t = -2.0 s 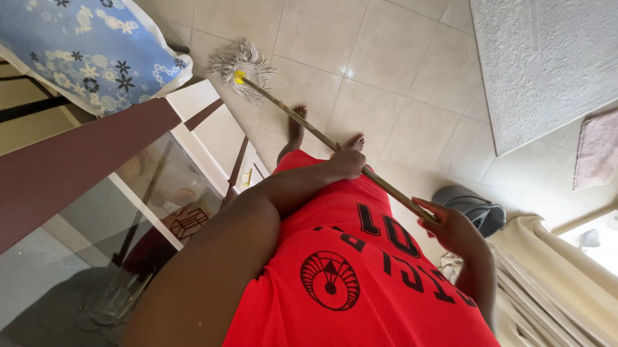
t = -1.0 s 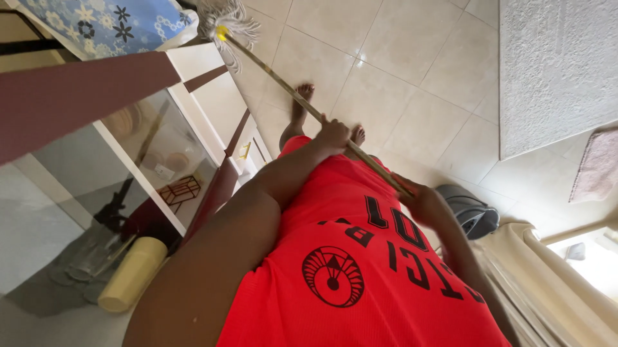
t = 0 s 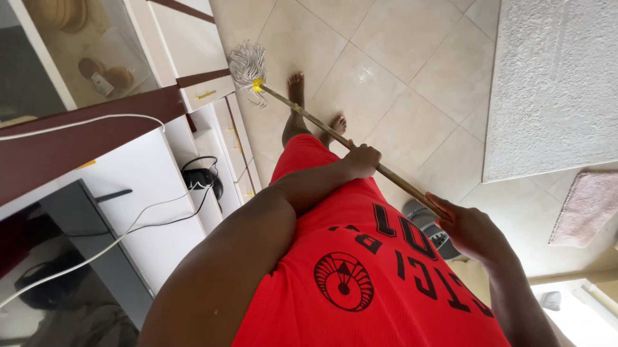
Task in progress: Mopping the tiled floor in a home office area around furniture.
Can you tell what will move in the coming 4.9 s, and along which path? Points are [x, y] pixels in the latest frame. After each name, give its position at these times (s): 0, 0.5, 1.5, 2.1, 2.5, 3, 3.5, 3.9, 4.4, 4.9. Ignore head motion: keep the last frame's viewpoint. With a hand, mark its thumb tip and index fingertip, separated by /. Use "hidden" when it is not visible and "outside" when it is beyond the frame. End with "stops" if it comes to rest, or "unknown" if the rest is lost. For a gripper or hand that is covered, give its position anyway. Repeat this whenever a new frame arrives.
string mop with wooden handle: [328, 130] [340, 79] [369, 80] [387, 83] [454, 122] outside [469, 41] [498, 10] outside [548, 11]
left hand: [372, 164]/[372, 163] [374, 131]/[376, 129] [384, 143]/[385, 144] [395, 136]/[393, 133] [450, 176]/[448, 173] [408, 62]/[408, 56] [451, 115]/[453, 118] [479, 89]/[477, 96] [475, 23]/[471, 23] [543, 88]/[540, 91]
right hand: [433, 220]/[428, 194] [419, 197]/[423, 172] [422, 216]/[434, 191] [441, 203]/[450, 181] [498, 262]/[508, 238] [431, 131]/[450, 109] [516, 181]/[526, 172] [564, 150]/[567, 139] [566, 79]/[578, 48] outside

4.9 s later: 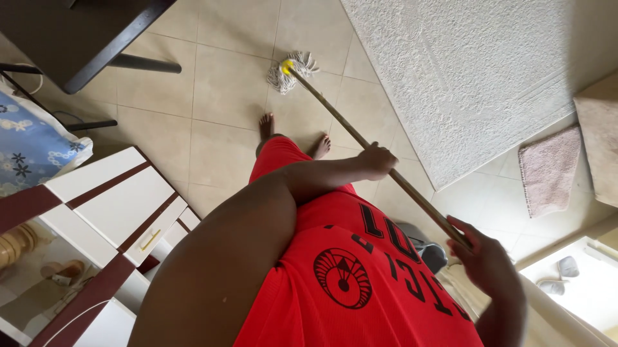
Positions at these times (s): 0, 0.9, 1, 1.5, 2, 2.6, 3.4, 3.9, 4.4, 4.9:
string mop with wooden handle: [350, 129] [304, 88] [318, 107] [315, 59] [323, 88] [372, 105] [219, 32] [342, 93] [390, 85] outside
left hand: [385, 168]/[387, 169] [330, 146]/[334, 146] [342, 172]/[345, 170] [339, 111]/[342, 114] [349, 146]/[353, 143] [404, 152]/[403, 155] [270, 84]/[262, 75] [382, 151]/[378, 141] [422, 137]/[413, 134] [383, 53]/[378, 52]
right hand: [447, 242]/[449, 219] [362, 201]/[371, 181] [380, 240]/[388, 214] [375, 166]/[379, 145] [405, 196]/[401, 169] [468, 218]/[468, 194] [290, 100]/[288, 86] [441, 184]/[440, 166] [492, 189]/[489, 174] [426, 83]/[427, 73]

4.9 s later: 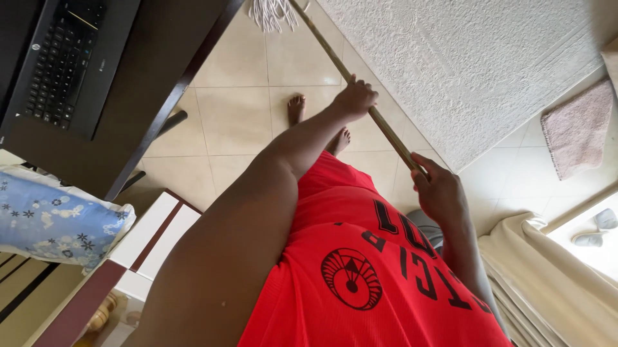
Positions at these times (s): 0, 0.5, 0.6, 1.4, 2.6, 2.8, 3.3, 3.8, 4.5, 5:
string mop with wooden handle: [338, 64] [333, 123] [327, 123] [369, 151] [273, 187] [286, 209] [290, 217] [292, 226] [188, 234] [171, 258]
left hand: [374, 102]/[369, 99] [372, 167]/[370, 164] [367, 163]/[365, 162] [388, 176]/[389, 172] [323, 198]/[316, 195] [335, 225]/[330, 221] [335, 217]/[335, 214] [341, 217]/[336, 212] [253, 230]/[238, 217] [243, 247]/[235, 233]
right hand: [414, 172]/[414, 155] [430, 242]/[428, 219] [427, 231]/[426, 211] [441, 251]/[442, 231] [348, 277]/[343, 253] [365, 304]/[362, 278] [374, 288]/[369, 268] [386, 286]/[375, 266] [263, 280]/[258, 264] [233, 342]/[231, 326]

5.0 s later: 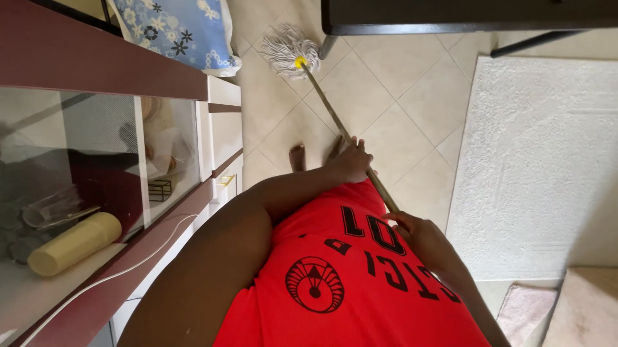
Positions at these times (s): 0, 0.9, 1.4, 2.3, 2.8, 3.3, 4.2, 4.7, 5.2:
string mop with wooden handle: [336, 120] [303, 12] [262, 33] [177, 50] [167, 57] [145, 87] [87, 113] stops
black metal chair with blue floral cushion: [174, 31] [174, 31] [174, 31] [160, 10] [151, 0] [193, 11] [203, 1] [207, 2] outside
left hand: [375, 173]/[366, 158] [336, 60]/[328, 59] [278, 58]/[275, 57] [189, 55]/[191, 55] [178, 71]/[180, 67] [151, 108]/[154, 102] [96, 130]/[98, 126] [99, 129]/[102, 124] [102, 117]/[104, 116]
right hand: [394, 228]/[387, 216] [361, 97]/[361, 89] [266, 3]/[274, 19] outside outside outside outside outside outside

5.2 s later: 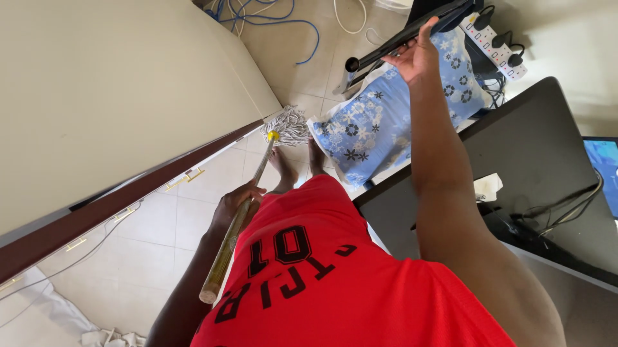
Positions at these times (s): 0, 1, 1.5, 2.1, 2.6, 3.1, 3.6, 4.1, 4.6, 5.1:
string mop with wooden handle: [257, 177] [318, 196] [315, 202] [338, 191] [291, 110] [331, 137] [316, 100] [345, 183] [348, 183] [360, 145]
left hand: [257, 201]/[259, 197] [327, 195]/[316, 190] [350, 239]/[347, 227] [359, 226]/[363, 222] [309, 146]/[309, 145] [343, 191]/[340, 188] [316, 143]/[315, 141] [356, 220]/[352, 214] [358, 225]/[358, 221] [382, 197]/[374, 187]
right hand: [433, 20]/[404, 22] [389, 173]/[350, 173] outside/[363, 344] [394, 292]/[386, 298] [325, 194]/[326, 196] [360, 254]/[361, 238] [337, 189]/[337, 182] [379, 288]/[380, 282] [397, 305]/[404, 298] [408, 311]/[418, 298]

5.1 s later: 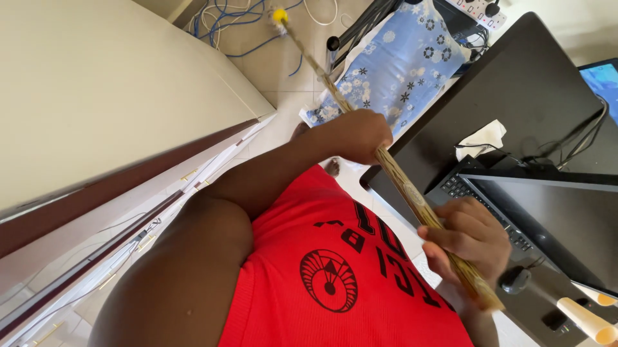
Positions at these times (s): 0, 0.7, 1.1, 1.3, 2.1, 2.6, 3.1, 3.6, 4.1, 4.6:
string mop with wooden handle: [346, 108] [353, 128] [355, 133] [355, 134] [337, 74] [287, 30] [290, 22] outside outside outside
left hand: [380, 159]/[371, 152] [377, 178]/[371, 173] [385, 182]/[379, 179] [393, 183]/[387, 181] [343, 69]/[333, 71] [292, 36]/[284, 33] [290, 41]/[283, 40] outside outside [309, 7]/[301, 1]
right hand: [417, 241]/[426, 230] [390, 251]/[400, 242] [400, 291]/[413, 266] [418, 309]/[430, 280] [360, 127]/[364, 121] [307, 68]/[314, 70] outside/[324, 26] outside outside outside

